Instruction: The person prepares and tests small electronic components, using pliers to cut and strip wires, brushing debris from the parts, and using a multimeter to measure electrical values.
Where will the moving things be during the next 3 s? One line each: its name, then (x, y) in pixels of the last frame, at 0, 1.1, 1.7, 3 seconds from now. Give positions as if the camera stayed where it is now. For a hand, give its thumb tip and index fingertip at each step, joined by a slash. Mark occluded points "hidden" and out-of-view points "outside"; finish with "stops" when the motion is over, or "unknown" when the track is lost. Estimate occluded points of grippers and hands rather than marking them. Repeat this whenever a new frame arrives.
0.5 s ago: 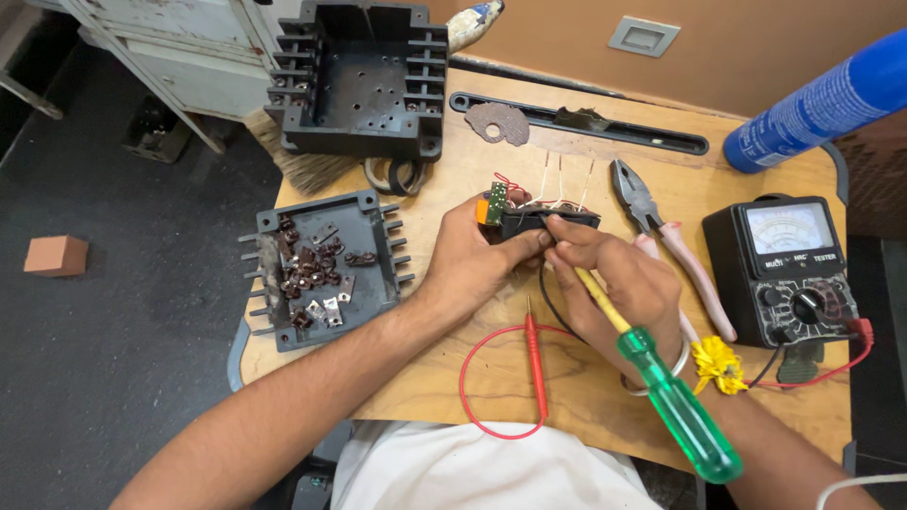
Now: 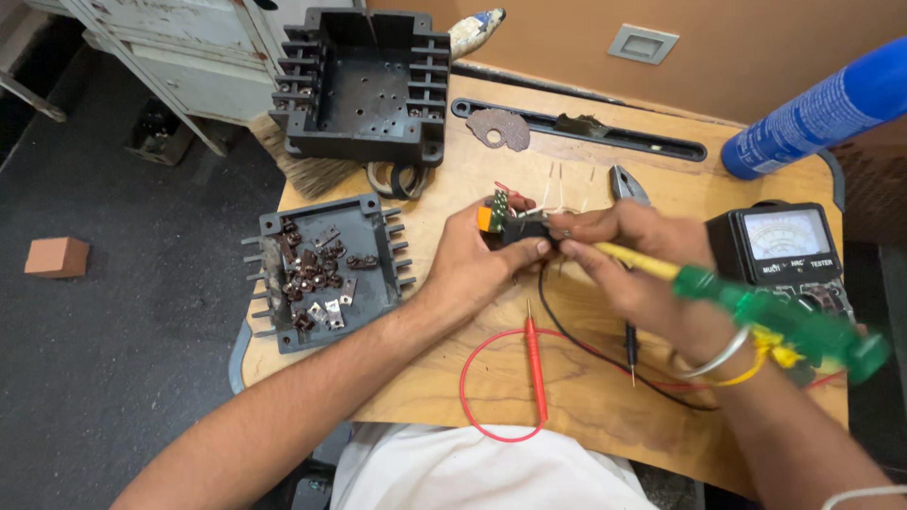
black electronic component with circuit board and wires: (522, 224) (550, 203) (547, 195) (579, 232)
green-handled screwdriver with yellow shaft: (737, 302) (869, 284) (662, 306) (832, 221)
black multimeter probe: (631, 344) (601, 294) (591, 253) (600, 267)
left hand: (544, 245)/(534, 214) (561, 239)/(543, 179) (554, 227)/(549, 165) (566, 257)/(574, 199)
right hand: (568, 250)/(583, 247) (721, 196)/(692, 223) (663, 253)/(663, 233) (737, 177)/(681, 200)

